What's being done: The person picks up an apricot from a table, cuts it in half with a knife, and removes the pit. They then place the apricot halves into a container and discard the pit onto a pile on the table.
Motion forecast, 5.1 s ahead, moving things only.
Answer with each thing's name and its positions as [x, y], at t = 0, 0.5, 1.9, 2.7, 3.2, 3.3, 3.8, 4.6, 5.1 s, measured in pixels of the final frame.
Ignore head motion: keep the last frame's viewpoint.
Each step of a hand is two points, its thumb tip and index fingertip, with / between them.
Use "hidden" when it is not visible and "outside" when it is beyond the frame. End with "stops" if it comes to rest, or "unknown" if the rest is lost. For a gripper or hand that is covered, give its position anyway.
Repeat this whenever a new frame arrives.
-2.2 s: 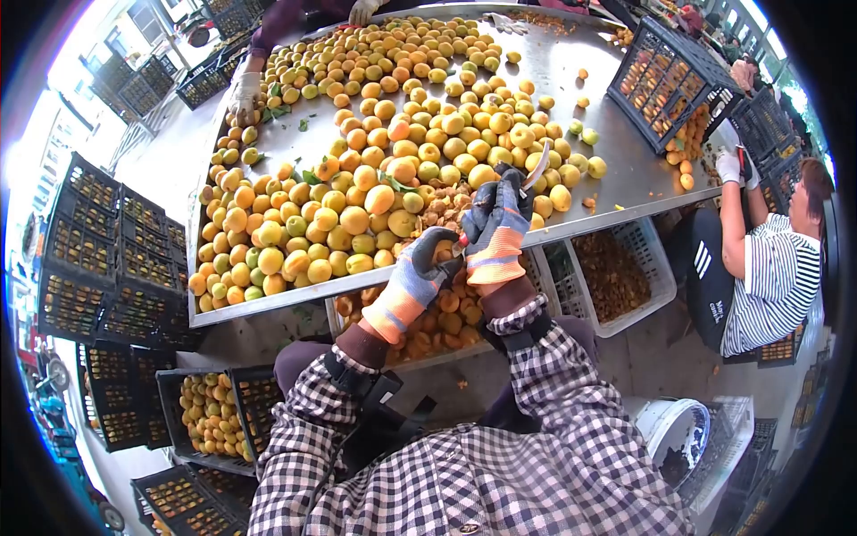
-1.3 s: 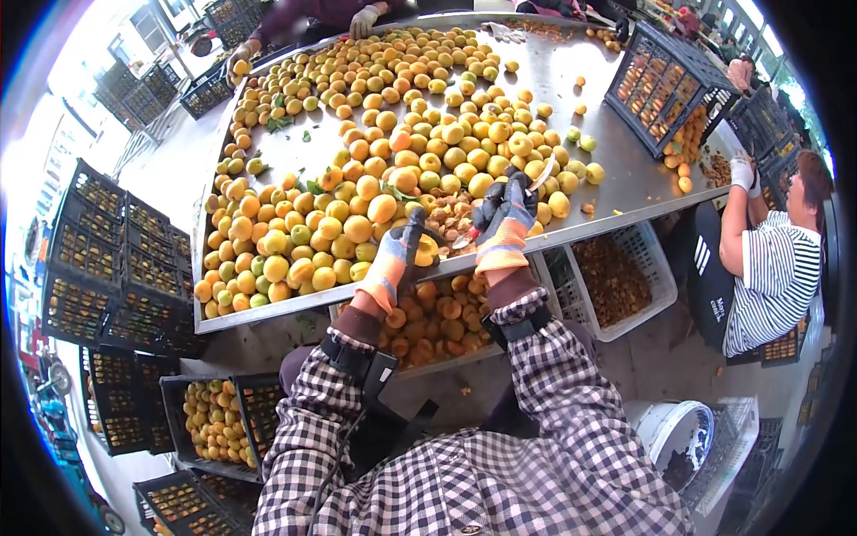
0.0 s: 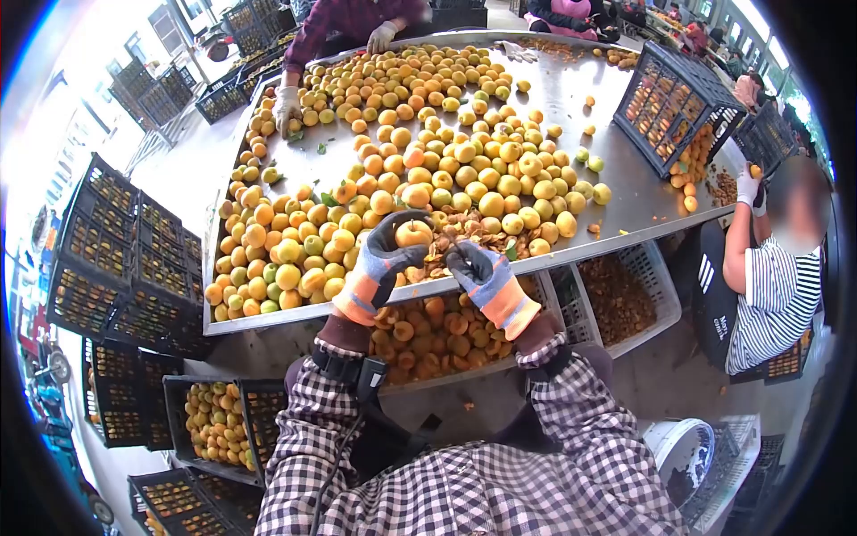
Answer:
curved knife with red handle: [451, 249] [447, 247] [440, 260] [439, 264] [438, 267] [440, 266] [439, 262] hidden hidden
large yellow-orange apricot: [414, 236] [429, 248] [412, 248] [412, 246] [419, 252] [420, 254] [424, 247] stops
left hand: [427, 253]/[423, 219] [441, 270]/[439, 229] [427, 269]/[426, 229] [426, 263]/[423, 218] [431, 263]/[429, 224] [433, 271]/[428, 225] [428, 251]/[434, 234] [431, 250]/[431, 231] [435, 252]/[433, 228]
right hand: [449, 273]/[447, 252] [440, 247]/[448, 242] [439, 277]/[441, 266] [441, 289]/[440, 261] [435, 290]/[440, 266] [434, 287]/[440, 266] [435, 278]/[442, 267] [444, 271]/[451, 238] [441, 277]/[442, 238]

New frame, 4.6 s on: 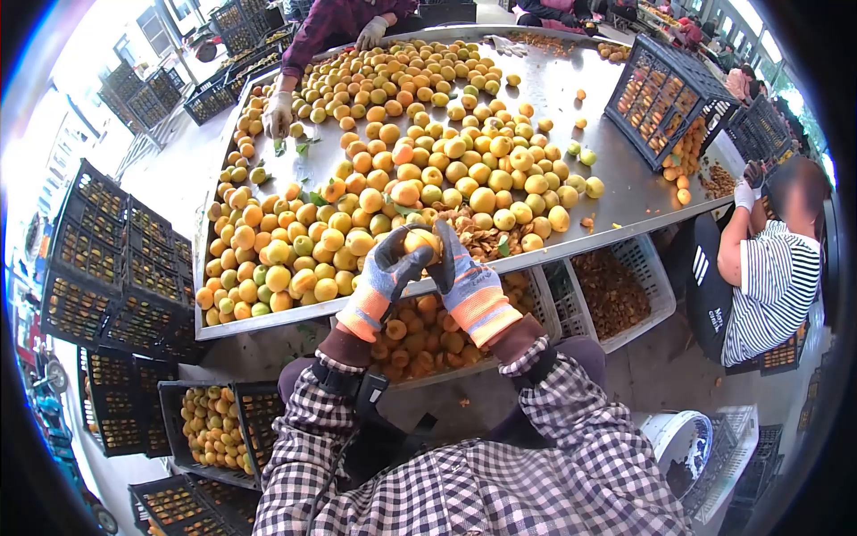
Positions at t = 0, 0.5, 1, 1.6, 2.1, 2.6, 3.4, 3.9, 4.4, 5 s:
curved knife with red handle: hidden hidden [460, 267] [527, 211] [508, 202] [502, 211] [563, 211] [561, 212] [475, 218] [430, 250]
large yellow-orange apricot: [422, 247] [420, 243] [397, 249] [446, 271] [440, 271] [437, 255] [451, 308] hidden hidden hidden
blushed orange apricot: [404, 193] [404, 193] [404, 193] [404, 193] [404, 193] [404, 193] [404, 193] [385, 181] [412, 202] [403, 234]
left hand: [422, 248]/[421, 228] [426, 250]/[423, 226] [402, 257]/[408, 217] [464, 286]/[467, 253] [461, 281]/[458, 257] [460, 260]/[452, 242] [464, 294]/[474, 277] [410, 198]/[405, 177] [422, 215]/[415, 180] [421, 255]/[411, 214]
right hand: [436, 269]/[442, 235] [433, 275]/[433, 236] [469, 286]/[455, 252] [515, 197]/[502, 190] [494, 192]/[483, 189] [504, 192]/[489, 202] [568, 188]/[554, 191] [561, 191]/[545, 190] [467, 241]/[463, 228] [434, 277]/[438, 258]

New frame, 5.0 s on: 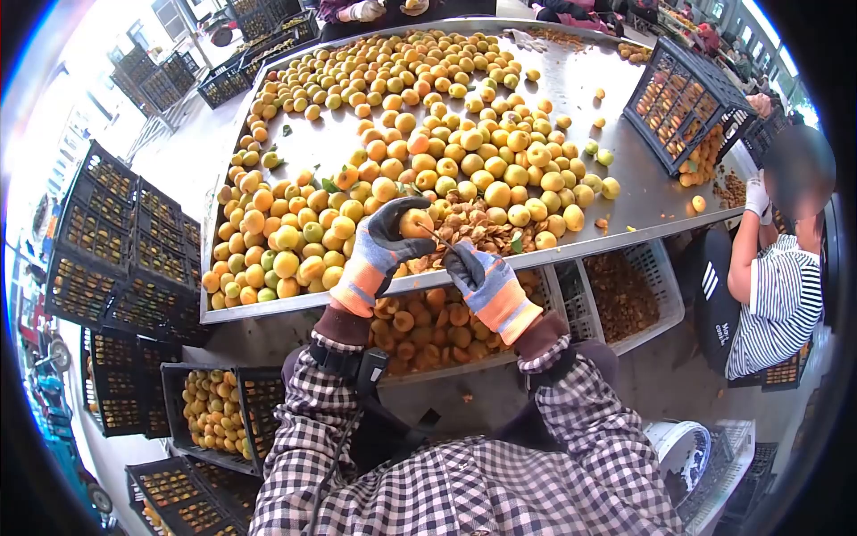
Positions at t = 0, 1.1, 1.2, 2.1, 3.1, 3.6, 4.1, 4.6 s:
blushed orange apricot: [416, 225] [424, 241] [423, 242] [434, 242] [433, 235] [437, 237] stops
left hand: [434, 248]/[425, 205] [431, 259]/[436, 224] [432, 258]/[437, 222] [427, 247]/[448, 237] [417, 226]/[447, 230] [438, 240]/[442, 221] [438, 242]/[437, 226] [441, 252]/[440, 226]
right hand: [446, 271]/[451, 252] [435, 285]/[436, 258] [438, 281]/[440, 258] [432, 273]/[436, 255] [431, 270]/[439, 254] [441, 261]/[452, 226] [438, 267]/[440, 227] [437, 271]/[440, 239]

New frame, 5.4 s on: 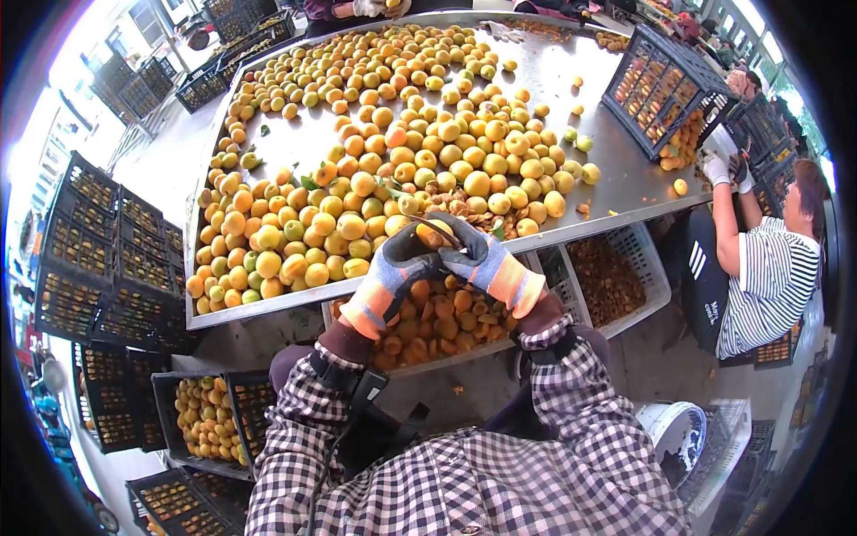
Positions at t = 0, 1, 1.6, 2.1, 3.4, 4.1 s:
curved knife with red handle: [437, 232] [541, 208] [509, 203] [536, 192] [537, 204] [528, 195]
blushed orange apricot: [433, 236] [451, 264] [448, 262] [448, 252] [449, 276] hidden
left hand: [439, 257]/[441, 233] [466, 282]/[465, 255] [462, 280]/[454, 245] [457, 259]/[462, 241] [451, 250]/[458, 255] [416, 210]/[412, 181]
right hand: [436, 259]/[431, 214] [513, 199]/[502, 178] [466, 209]/[467, 190] [523, 180]/[509, 181] [536, 181]/[522, 181] [515, 182]/[501, 183]

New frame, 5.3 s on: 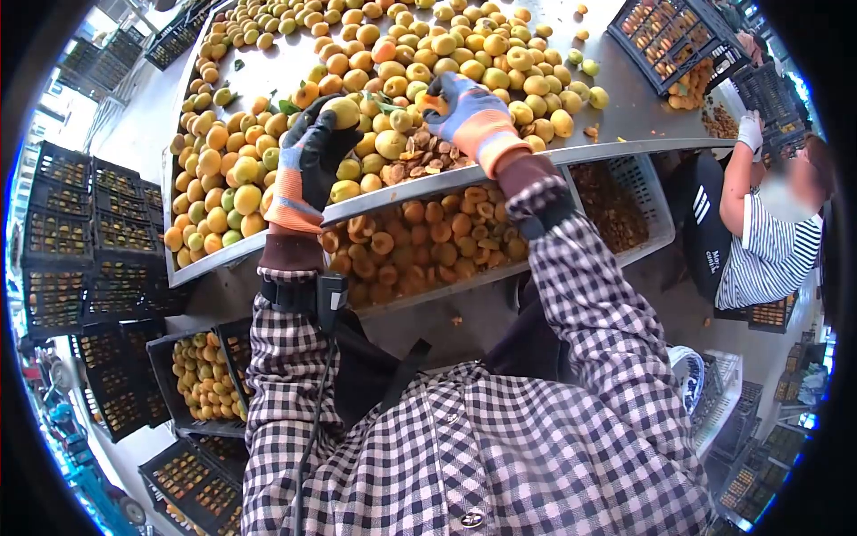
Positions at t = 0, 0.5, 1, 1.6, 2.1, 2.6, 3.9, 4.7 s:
curved knife with red handle: [435, 96] [490, 199] hidden hidden hidden hidden [448, 137] [444, 128]
yellow-green apricot: [340, 114] [330, 118] [329, 123] [324, 130] [335, 127] [345, 136] [397, 149] [401, 138]
orange apricot half: [431, 105] [486, 226] [443, 255] hidden hidden hidden hidden hidden
left hand: [325, 115]/[336, 99] [305, 128]/[323, 104] [305, 133]/[323, 108] [299, 139]/[316, 113] [308, 140]/[331, 113] [318, 147]/[337, 116] [413, 172]/[389, 109] [395, 152]/[386, 106]
right hand: [428, 113]/[438, 93] [481, 238]/[493, 211] [460, 257]/[452, 245] [500, 227]/[498, 220] [492, 229]/[494, 225] [492, 255]/[490, 252] [416, 162]/[417, 132] [412, 162]/[415, 121]

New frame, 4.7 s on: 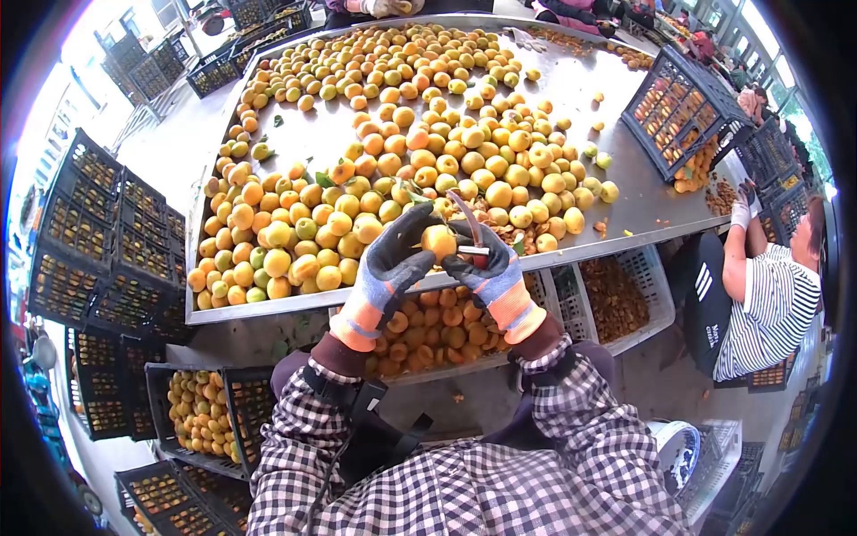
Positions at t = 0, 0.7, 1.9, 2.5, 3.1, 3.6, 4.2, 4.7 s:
curved knife with red handle: [474, 234] [440, 240] [437, 260] [436, 264] [437, 251] [435, 250] hidden hidden
yellow-green apricot: [438, 243] [408, 233] [411, 248] [415, 248] [422, 236] [422, 234] [427, 230] [427, 237]
left hand: [433, 256]/[426, 210] [423, 251]/[408, 207] [426, 275]/[423, 226] [431, 265]/[427, 224] [434, 253]/[429, 227] [421, 238]/[427, 229] [430, 237]/[433, 216] [433, 235]/[433, 223]
right hand: [444, 263]/[450, 225] [448, 266]/[452, 248] [441, 295]/[441, 258] [433, 284]/[435, 260] [428, 275]/[436, 259] [426, 271]/[431, 254] [435, 261]/[449, 218] [435, 262]/[439, 210]

